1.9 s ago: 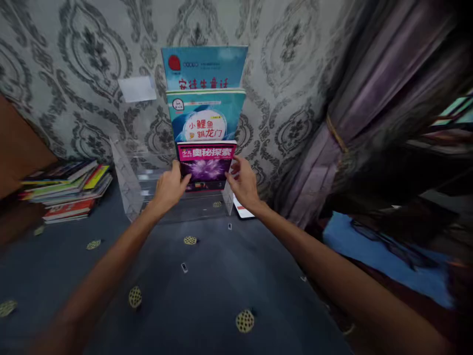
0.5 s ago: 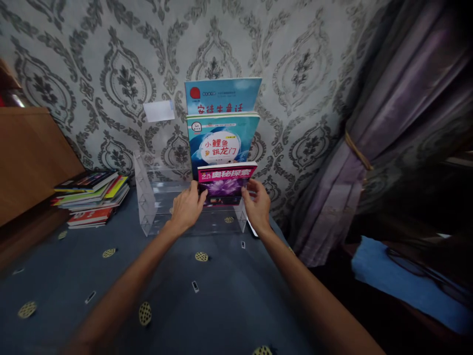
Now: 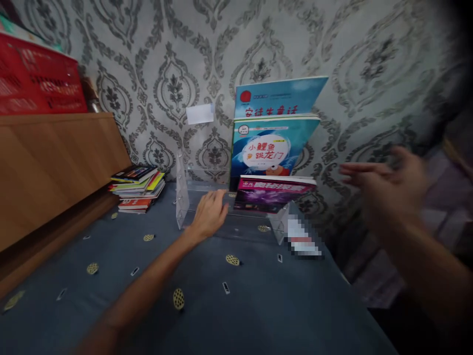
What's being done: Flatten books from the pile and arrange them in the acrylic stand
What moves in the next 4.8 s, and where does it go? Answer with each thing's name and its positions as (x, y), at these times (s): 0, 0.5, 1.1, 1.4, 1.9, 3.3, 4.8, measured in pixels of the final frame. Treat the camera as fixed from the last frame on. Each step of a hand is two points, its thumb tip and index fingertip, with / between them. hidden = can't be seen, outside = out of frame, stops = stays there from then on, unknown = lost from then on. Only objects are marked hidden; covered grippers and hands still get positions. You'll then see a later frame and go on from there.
black book with colorful pictures: (135, 174) (135, 174) (136, 174) (135, 174) (136, 178) (135, 207) (149, 271)
left hand: (224, 203)/(229, 196) (146, 183)/(140, 176) (144, 183)/(139, 179) (140, 183)/(138, 181) (133, 193)/(136, 187) (135, 221)/(138, 205) (156, 245)/(158, 233)
right hand: (346, 171)/(374, 149) (278, 251)/(284, 234) (270, 257)/(270, 244) (268, 259)/(266, 247) (267, 261)/(261, 253) (267, 267)/(257, 260) (266, 269)/(256, 263)

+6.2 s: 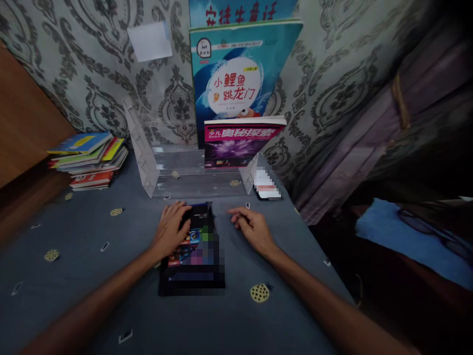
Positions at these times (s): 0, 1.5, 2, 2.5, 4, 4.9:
black book with colorful pictures: (190, 247) (211, 239) (194, 247) (191, 242) (191, 241) (184, 238)
left hand: (187, 219)/(191, 210) (195, 207)/(201, 203) (225, 229)/(218, 223) (224, 239)/(222, 228) (224, 238)/(221, 230) (209, 241)/(215, 228)
right hand: (239, 219)/(226, 214) (230, 212)/(226, 204) (237, 207)/(230, 213) (237, 210)/(229, 213) (236, 213)/(228, 215) (230, 230)/(220, 229)

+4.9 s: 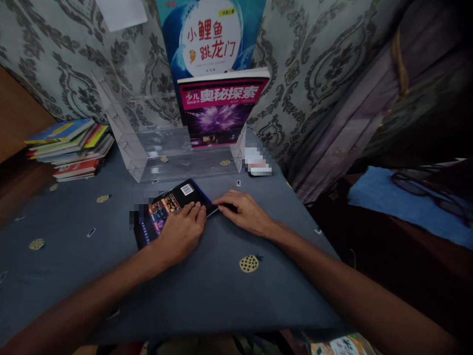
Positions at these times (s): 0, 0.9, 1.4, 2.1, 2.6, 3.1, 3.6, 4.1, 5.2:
black book with colorful pictures: (172, 218) (173, 217) (174, 216) (174, 217) (174, 217) (172, 214) (175, 220) (183, 212) (186, 209)
left hand: (198, 219)/(204, 207) (194, 221)/(205, 208) (194, 221)/(205, 207) (193, 222)/(205, 208) (193, 223)/(205, 208) (194, 213)/(196, 211) (178, 200)/(174, 198) (181, 200)/(171, 201) (206, 241)/(207, 220)
right hand: (219, 206)/(209, 206) (220, 206)/(210, 207) (220, 206)/(209, 207) (221, 206)/(210, 208) (221, 210)/(212, 212) (221, 227)/(217, 222) (221, 216)/(214, 206) (219, 187)/(209, 179) (221, 185)/(207, 177)

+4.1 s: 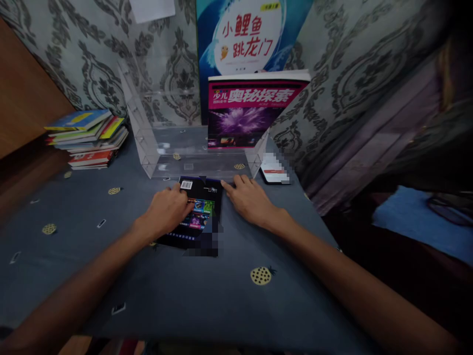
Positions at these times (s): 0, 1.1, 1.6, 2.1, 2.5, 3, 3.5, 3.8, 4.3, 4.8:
left hand: (192, 201)/(182, 200) (216, 246)/(217, 224) (214, 245)/(216, 231) (211, 244)/(216, 233) (207, 242)/(215, 232) (208, 240)/(214, 232) (210, 240)/(214, 231) (210, 240)/(214, 231) (215, 246)/(213, 234) (215, 243)/(220, 230)
right hand: (232, 191)/(222, 182) (234, 189)/(219, 179) (242, 235)/(222, 233) (239, 237)/(218, 236) (239, 237)/(219, 237) (241, 239)/(220, 239) (241, 240)/(221, 240) (241, 239)/(221, 241) (236, 246)/(223, 250) (235, 252)/(224, 250)

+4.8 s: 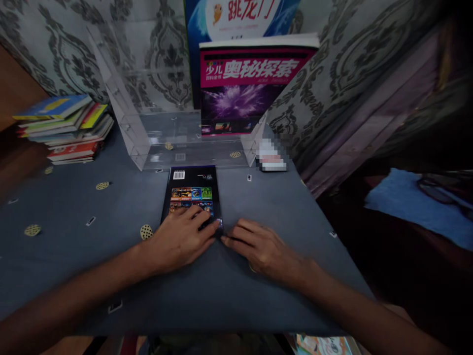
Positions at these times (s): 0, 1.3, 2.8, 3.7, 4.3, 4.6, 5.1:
black book with colorful pictures: (192, 199) (192, 202) (186, 207) (186, 206) (186, 207) (186, 206) (189, 203)
left hand: (213, 235)/(217, 221) (207, 213)/(213, 198) (203, 239)/(207, 213) (201, 240)/(207, 216) (200, 241)/(207, 216) (193, 237)/(205, 218) (191, 237)/(209, 235)
right hand: (233, 243)/(221, 241) (236, 242)/(221, 242) (236, 249)/(214, 244) stops

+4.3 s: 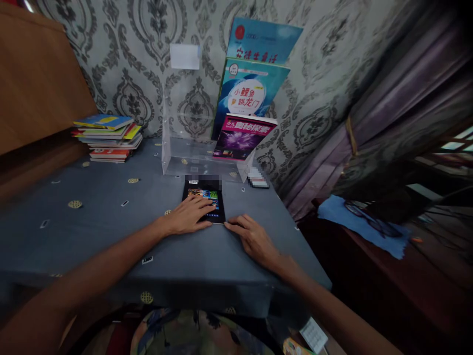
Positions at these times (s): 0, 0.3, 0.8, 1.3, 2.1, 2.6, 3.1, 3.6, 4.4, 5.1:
left hand: (211, 224)/(216, 209) (207, 220)/(214, 210) (205, 221)/(217, 221) (205, 221)/(223, 222) (206, 221)/(224, 224) (206, 222)/(224, 225) (207, 223)/(225, 223) (200, 196)/(203, 190) (198, 190)/(199, 180) (197, 189)/(197, 182)
right hand: (238, 231)/(220, 226) (231, 230)/(217, 227) (232, 227)/(220, 225) (233, 227)/(221, 225) (235, 226)/(223, 227) (239, 223)/(224, 222) (223, 191)/(216, 186) (223, 185)/(216, 181) (223, 186)/(217, 181) (226, 193)/(220, 187)

